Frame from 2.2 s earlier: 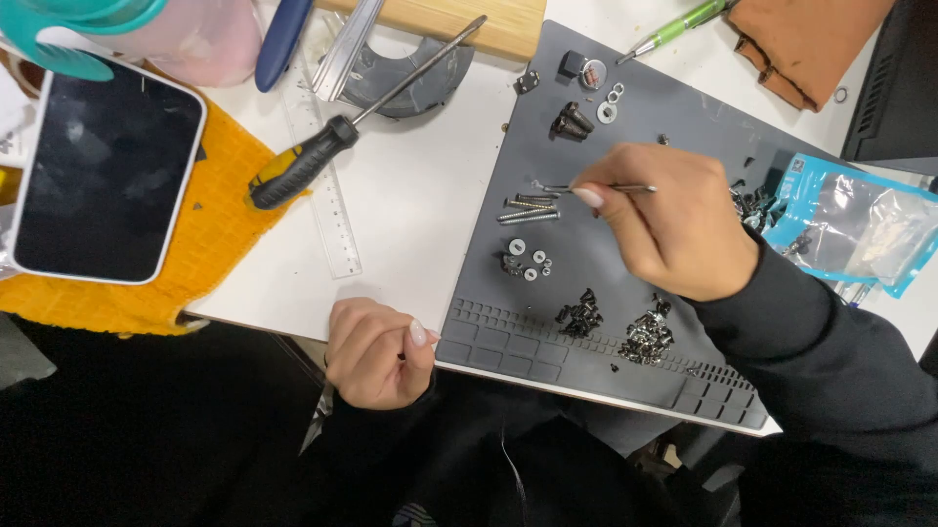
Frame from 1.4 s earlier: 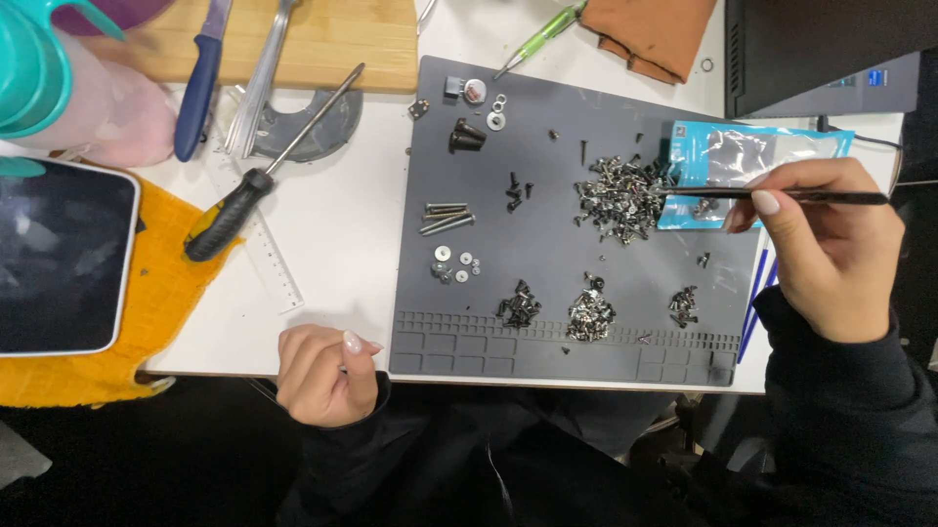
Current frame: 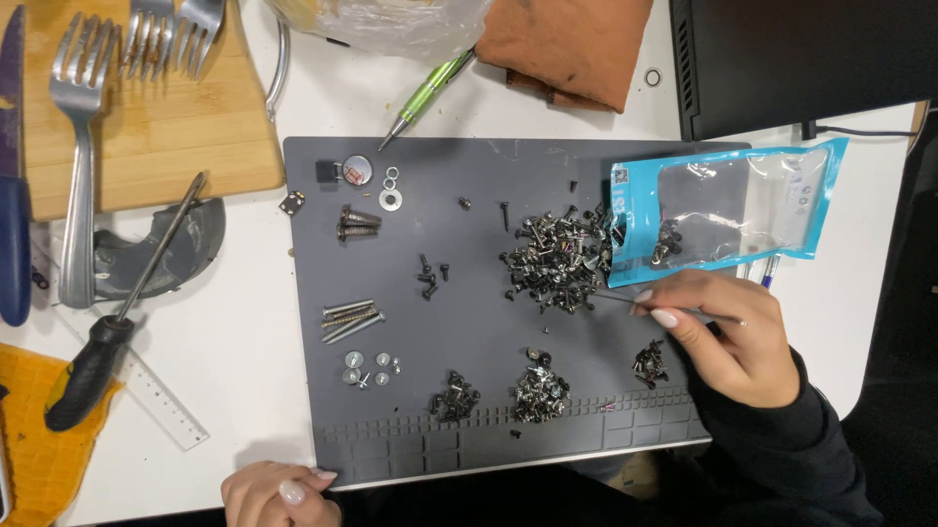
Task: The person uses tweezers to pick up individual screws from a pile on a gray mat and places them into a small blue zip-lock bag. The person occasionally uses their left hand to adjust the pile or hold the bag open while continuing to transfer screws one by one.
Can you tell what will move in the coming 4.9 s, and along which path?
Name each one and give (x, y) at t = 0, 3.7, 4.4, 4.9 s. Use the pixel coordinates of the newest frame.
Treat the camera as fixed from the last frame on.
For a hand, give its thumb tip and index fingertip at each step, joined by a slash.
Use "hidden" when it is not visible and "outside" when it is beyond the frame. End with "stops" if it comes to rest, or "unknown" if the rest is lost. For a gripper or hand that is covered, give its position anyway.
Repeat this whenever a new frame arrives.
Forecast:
black metal tweezers: (667, 307) (691, 295) (686, 427) (661, 460)
silver wide-head screw: hidden (602, 256) (590, 378) (574, 387)
left hand: (280, 478)/(327, 477) (319, 489)/(321, 496) (290, 524)/(330, 526) outside
right hand: (666, 309)/(651, 303) (692, 287)/(661, 278) (703, 430)/(689, 419) (678, 463)/(674, 455)

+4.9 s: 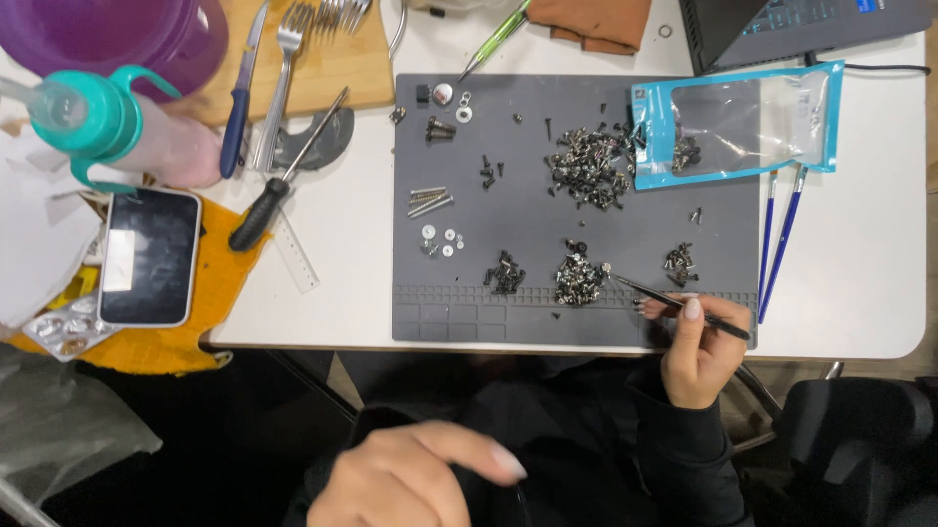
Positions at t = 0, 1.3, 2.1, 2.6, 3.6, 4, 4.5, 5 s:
black metal tweezers: (679, 306) (679, 311) (678, 309) (681, 311) (641, 197) (624, 134) (596, 133) (671, 215)
small thin silver screw: hidden hidden hidden hidden hidden hidden (548, 150) (598, 201)
left hand: outside (415, 239)/(432, 283) (474, 303)/(467, 347) (397, 310)/(423, 313) (371, 312)/(409, 325) (365, 301)/(406, 325) stops
right hand: (693, 303)/(692, 304) (692, 312)/(681, 307) (686, 309)/(678, 304) (686, 310)/(678, 303) (643, 205)/(636, 193) (598, 137)/(589, 129) (599, 128)/(593, 131) (673, 212)/(668, 211)

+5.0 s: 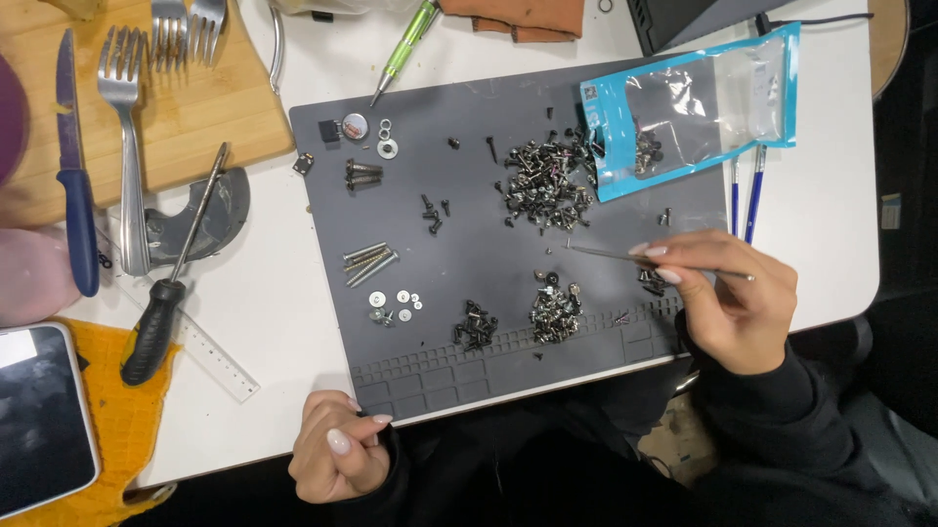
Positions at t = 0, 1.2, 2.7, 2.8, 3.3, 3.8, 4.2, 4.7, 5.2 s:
black metal tweezers: (660, 262) (725, 360) (623, 229) (641, 230) (631, 241) (641, 229) (638, 212) (627, 202) (656, 198)
small thin silver screw: (569, 242) (626, 325) (619, 317) stops
left hand: (330, 428)/(381, 424) (352, 424)/(391, 417) (331, 430)/(381, 429) (330, 431)/(382, 432) (327, 432)/(380, 431) (327, 433)/(380, 432) (351, 425)/(384, 422) (361, 422)/(385, 426) (353, 417)/(384, 422)
right hand: (662, 260)/(655, 256) (736, 362)/(726, 351) (628, 229)/(616, 226) (639, 227)/(628, 225) (627, 237)/(619, 234) (645, 227)/(636, 224) (627, 210)/(619, 208) (617, 201)/(608, 197) (653, 195)/(646, 192)

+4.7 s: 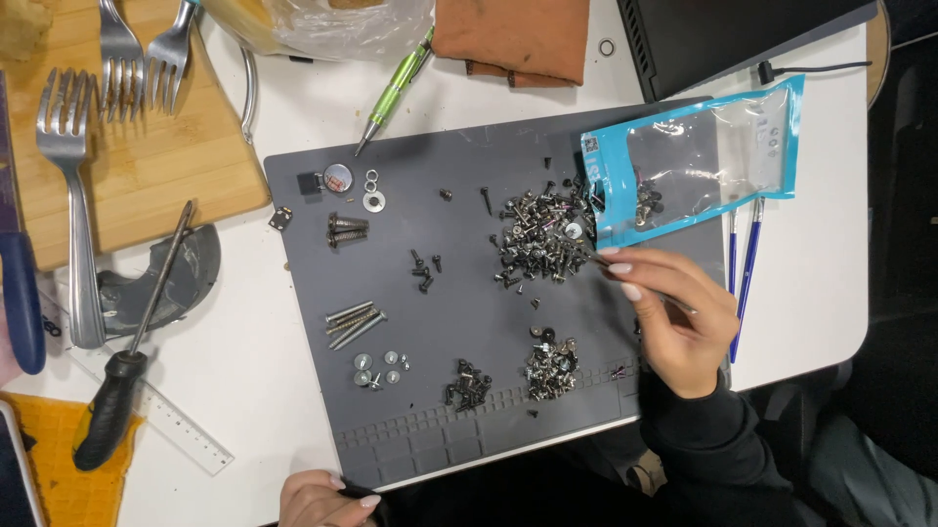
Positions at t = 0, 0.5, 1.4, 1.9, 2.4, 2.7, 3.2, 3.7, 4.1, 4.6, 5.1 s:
black metal tweezers: (638, 281) (666, 274) (701, 252) (678, 273) (664, 268) (676, 269) (677, 275) (681, 276) (688, 278) (695, 281) (684, 271)
small round silver piece: (573, 230) (573, 230) (601, 239) (583, 265) (568, 267) (574, 262) (575, 268) (577, 267) (584, 268) hidden hidden
left hand: (350, 497)/(375, 499) (341, 491)/(374, 493) outside/(377, 518) (449, 513)/(447, 515) (575, 300)/(580, 298) (574, 283)/(574, 290) (596, 293)/(588, 280) (601, 289)/(601, 292) (606, 295)/(599, 308) (288, 440)/(284, 452) (125, 343)/(123, 342)
right hand: (627, 281)/(616, 273) (663, 271)/(656, 268) (738, 251)/(718, 240) (707, 268)/(692, 266) (702, 261)/(683, 257) (711, 262)/(688, 253) (715, 270)/(692, 258) (716, 271)/(694, 259) (717, 278)/(696, 268) (724, 274)/(704, 266) (716, 268)/(701, 261)

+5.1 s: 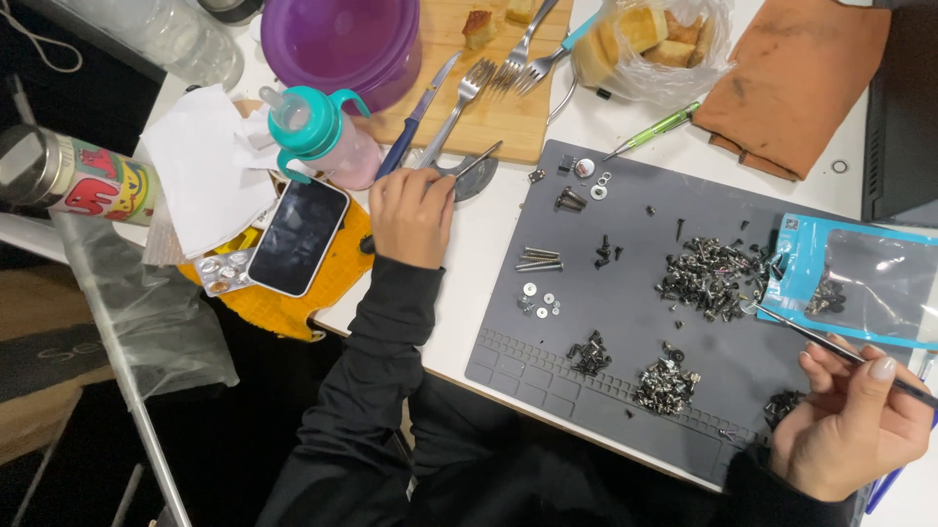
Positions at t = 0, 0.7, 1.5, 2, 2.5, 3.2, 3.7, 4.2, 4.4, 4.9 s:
black metal tweezers: (849, 356) (841, 360) (833, 348) (839, 290) (788, 272) (730, 219) (775, 223) (619, 230) (572, 222) (620, 211)
long black screw: (680, 230) (680, 230) (680, 230) (680, 230) (680, 230) (680, 237) (672, 257) (569, 262) (547, 254) (567, 254)
left hand: (446, 186)/(451, 181) (482, 252)/(491, 253) (493, 328)/(494, 330) (486, 333)/(487, 333) (481, 340)/(482, 341) (485, 339)/(485, 337) (491, 332)/(494, 330) stops
right hand: (885, 359)/(873, 359) (886, 369)/(868, 358) (834, 345)/(827, 341) (831, 288)/(827, 285) (771, 272)/(764, 265) (720, 218)/(726, 213) (762, 208)/(769, 217) (612, 227)/(619, 224) (562, 226)/(566, 219) (606, 218)/(601, 204)

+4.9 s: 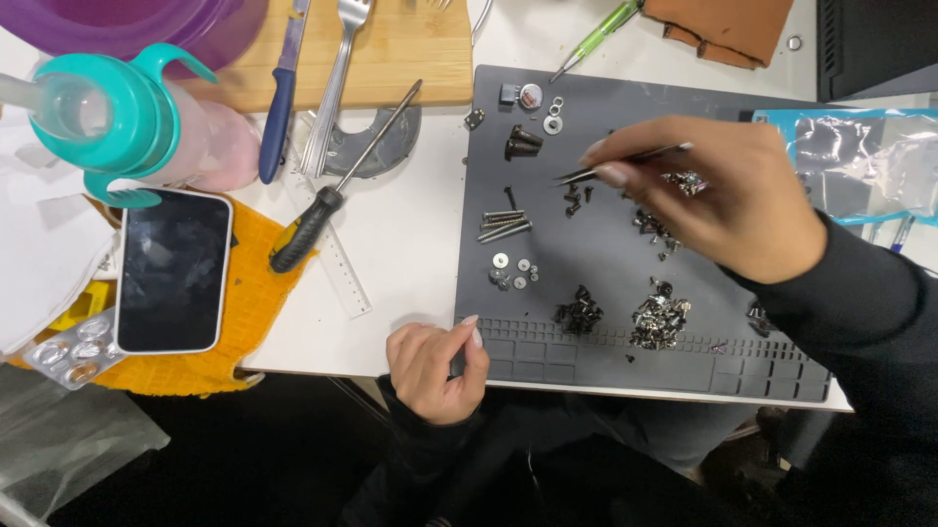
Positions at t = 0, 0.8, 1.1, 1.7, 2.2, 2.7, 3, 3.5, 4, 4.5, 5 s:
black metal tweezers: (623, 164) (795, 223) (807, 244) (795, 259) (763, 259) (734, 281) (733, 271) (731, 264) (571, 217) (589, 202) (569, 196)
slim dark screw: hidden hidden hidden hidden hidden (653, 240) (650, 240) (626, 251) (512, 209) hidden hidden
right hand: (606, 177)/(594, 158) (781, 223)/(777, 211) (787, 246)/(794, 231) (773, 246)/(769, 237) (737, 252)/(743, 249) (721, 284)/(715, 280) (712, 272)/(708, 264) (715, 262)/(715, 254) (567, 222)/(550, 213) (582, 209)/(569, 198) (563, 199)/(550, 192)

